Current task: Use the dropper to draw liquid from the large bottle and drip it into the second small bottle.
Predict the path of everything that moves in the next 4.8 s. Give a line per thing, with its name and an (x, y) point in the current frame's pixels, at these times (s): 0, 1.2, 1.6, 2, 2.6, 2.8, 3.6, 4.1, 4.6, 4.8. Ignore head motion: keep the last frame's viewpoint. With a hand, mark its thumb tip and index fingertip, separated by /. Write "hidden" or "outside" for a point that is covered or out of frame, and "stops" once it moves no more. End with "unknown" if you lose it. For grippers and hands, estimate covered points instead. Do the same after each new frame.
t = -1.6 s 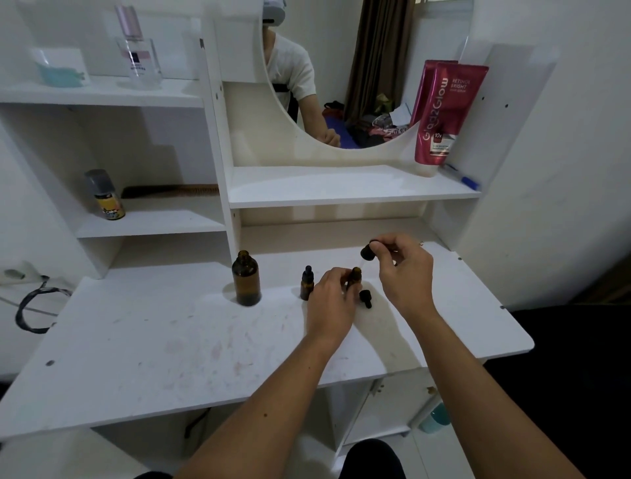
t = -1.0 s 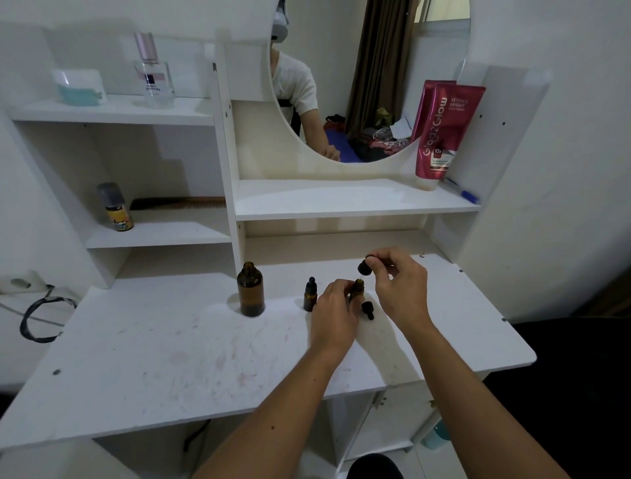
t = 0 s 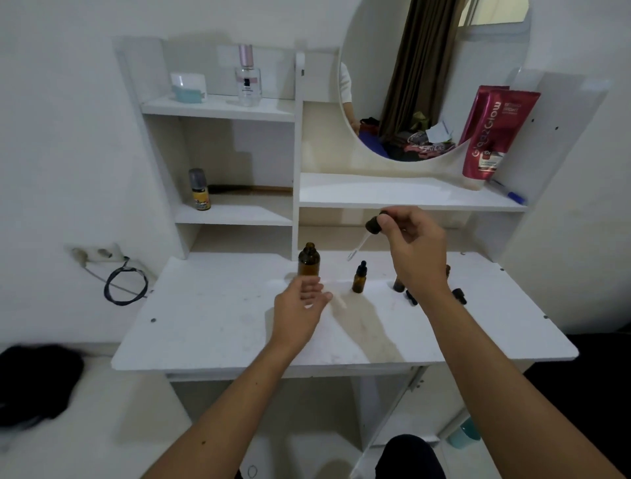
large glass dropper with black cap: (374, 226) (312, 234) (311, 241) (311, 242) (332, 197) (373, 200) (439, 239) (415, 258) stops
left hand: (331, 293)/(318, 280) (319, 277)/(301, 264) (320, 276)/(301, 264) (320, 276)/(302, 263) (321, 281)/(292, 264) (334, 289)/(308, 277) (409, 284)/(394, 265) (402, 278)/(403, 273) stops
right hand: (383, 219)/(383, 214) (316, 228)/(314, 220) (317, 233)/(313, 233) (316, 234)/(313, 234) (341, 190)/(338, 182) (384, 193)/(381, 186) (450, 234)/(449, 228) (422, 252)/(419, 254) stops

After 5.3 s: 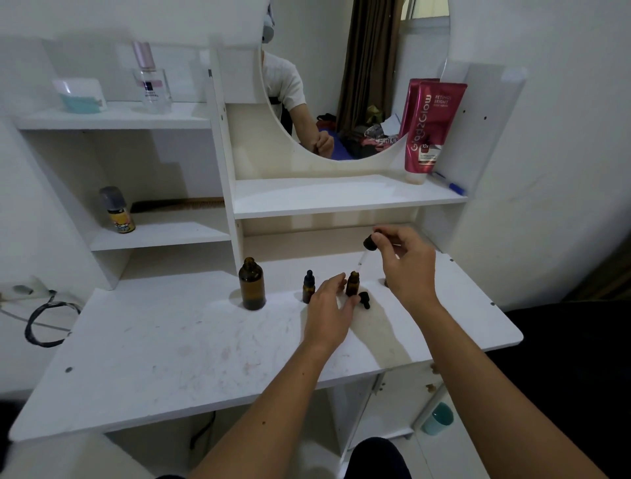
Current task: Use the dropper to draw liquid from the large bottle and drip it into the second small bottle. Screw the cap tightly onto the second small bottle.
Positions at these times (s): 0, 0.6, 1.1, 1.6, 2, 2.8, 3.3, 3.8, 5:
large glass dropper with black cap: (371, 243) (299, 233) (265, 223) (248, 256) stops
small black dropper cap: (365, 299) (365, 299) (365, 299) (365, 299) (365, 299) (365, 299) (386, 300) (388, 274) (357, 275)
left hand: (356, 292)/(342, 273) (275, 315)/(262, 304) (260, 297)/(242, 281) (255, 297)/(241, 284) (257, 299)/(239, 285) (333, 312)/(325, 297) (353, 298)/(338, 275) (355, 288)/(349, 275) (354, 289)/(354, 280)
right hand: (379, 236)/(376, 230) (308, 224)/(306, 216) (273, 217)/(272, 209) (249, 248)/(249, 240) (282, 252)/(282, 241) (358, 309)/(374, 303) (391, 305)/(396, 304) (399, 277)/(399, 269) (365, 269)/(362, 260)

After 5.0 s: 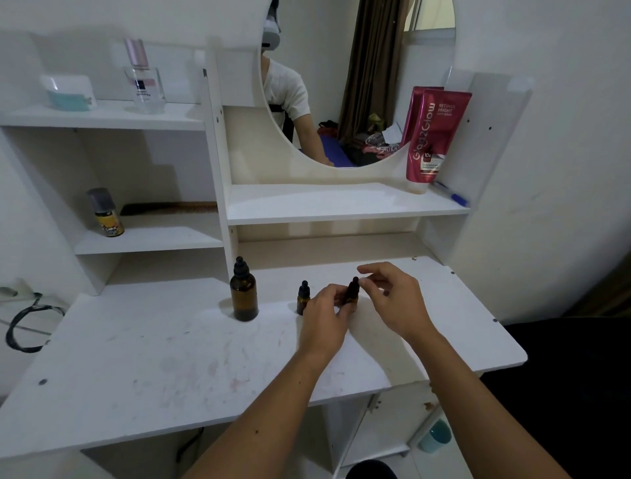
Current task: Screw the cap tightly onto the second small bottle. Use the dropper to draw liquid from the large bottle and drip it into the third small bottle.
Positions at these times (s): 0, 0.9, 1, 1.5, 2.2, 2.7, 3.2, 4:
left hand: (351, 301)/(351, 291) (351, 301)/(351, 291) (348, 303)/(351, 292) (350, 302)/(350, 292) (349, 303)/(350, 293) (350, 300)/(351, 290) (331, 328)/(321, 306) (256, 305)/(240, 292)
right hand: (363, 281)/(360, 271) (359, 290)/(356, 279) (355, 290)/(356, 278) (366, 290)/(355, 276) (361, 289)/(352, 278) (357, 289)/(355, 279) (346, 285)/(347, 270) (240, 264)/(240, 264)

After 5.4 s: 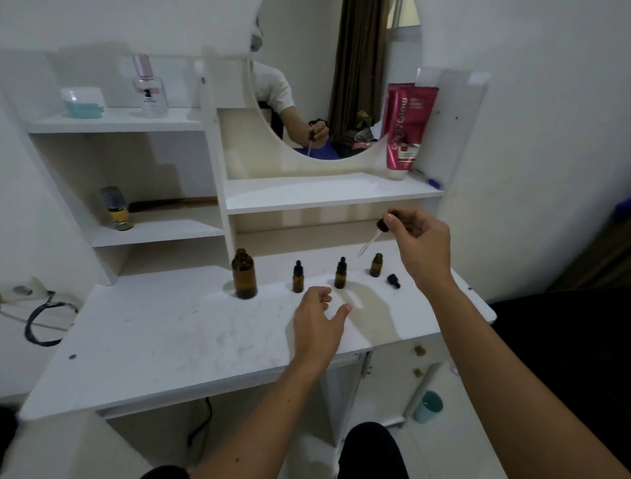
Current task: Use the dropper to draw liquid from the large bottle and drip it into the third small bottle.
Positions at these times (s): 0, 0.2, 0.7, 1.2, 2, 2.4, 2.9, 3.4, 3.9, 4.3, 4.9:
large glass dropper with black cap: (384, 225) (409, 230) (396, 231) (385, 245) (390, 233) (355, 225) (259, 219) (251, 212) (249, 220) (242, 241) (243, 251)
left hand: (350, 303)/(329, 290) (385, 296)/(365, 276) (381, 272)/(370, 257) (376, 268)/(376, 260) (380, 278)/(367, 261) (335, 300)/(330, 284) (245, 290)/(221, 276) (252, 285)/(237, 273) stops
right hand: (390, 218)/(390, 212) (416, 223)/(416, 219) (402, 226)/(401, 222) (388, 238)/(387, 240) (395, 228)/(393, 224) (357, 218)/(358, 212) (259, 212)/(259, 206) (250, 206)/(250, 200) (248, 215)/(248, 207) (236, 235)/(238, 228) (239, 243)/(239, 241)

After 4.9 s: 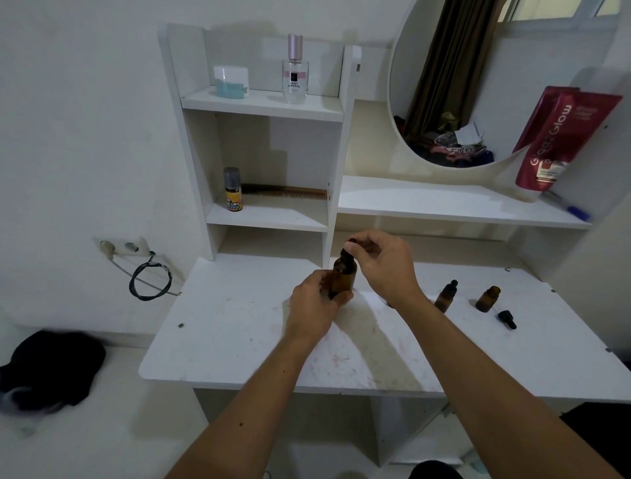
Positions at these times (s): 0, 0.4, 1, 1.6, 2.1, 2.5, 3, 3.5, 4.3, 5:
large glass dropper with black cap: (348, 254) (354, 239) (437, 220) (563, 270) (540, 264) (544, 266) (543, 269) (513, 279) (518, 280) (496, 250)
left hand: (353, 290)/(335, 273) (355, 292)/(333, 271) (402, 318)/(383, 300) (509, 330)/(485, 296) (491, 302)/(479, 284) (494, 296)/(482, 279) (492, 299)/(490, 289) (486, 305)/(490, 294) (493, 305)/(490, 292) (441, 321)/(428, 303)
right hand: (350, 246)/(349, 243) (357, 232)/(357, 226) (448, 213)/(446, 206) (575, 266)/(572, 259) (548, 261)/(547, 255) (553, 264)/(552, 259) (550, 268)/(549, 262) (517, 274)/(514, 275) (523, 274)/(520, 272) (508, 243)/(506, 234)

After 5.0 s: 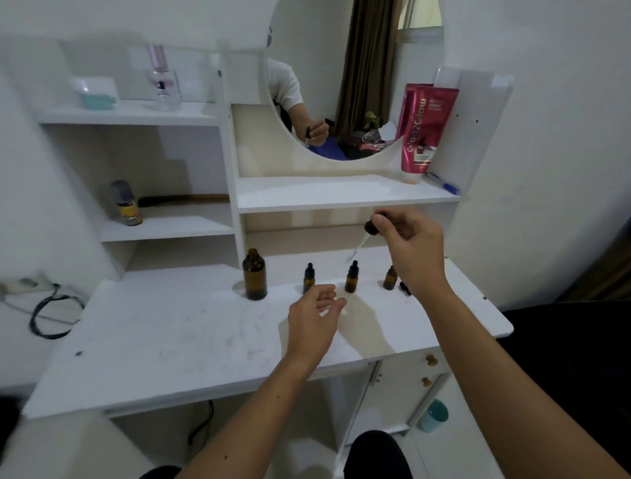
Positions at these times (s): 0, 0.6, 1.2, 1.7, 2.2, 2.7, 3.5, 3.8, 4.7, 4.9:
large glass dropper with black cap: (372, 227) (273, 212) (252, 245) (252, 246) (257, 218) (340, 230) (427, 238) (413, 245) (402, 256) (401, 254)
left hand: (344, 298)/(333, 285) (267, 287)/(239, 270) (263, 285)/(247, 274) (263, 283)/(247, 273) (262, 286)/(241, 273) (295, 299)/(278, 290) (397, 287)/(381, 265) (395, 279)/(392, 269) stops
right hand: (378, 220)/(378, 212) (280, 204)/(279, 197) (253, 237)/(252, 233) (253, 239)/(252, 235) (260, 209)/(261, 203) (347, 222)/(347, 214) (433, 232)/(433, 228) (418, 240)/(417, 236) (406, 250)/(403, 252) (405, 246)/(403, 247)

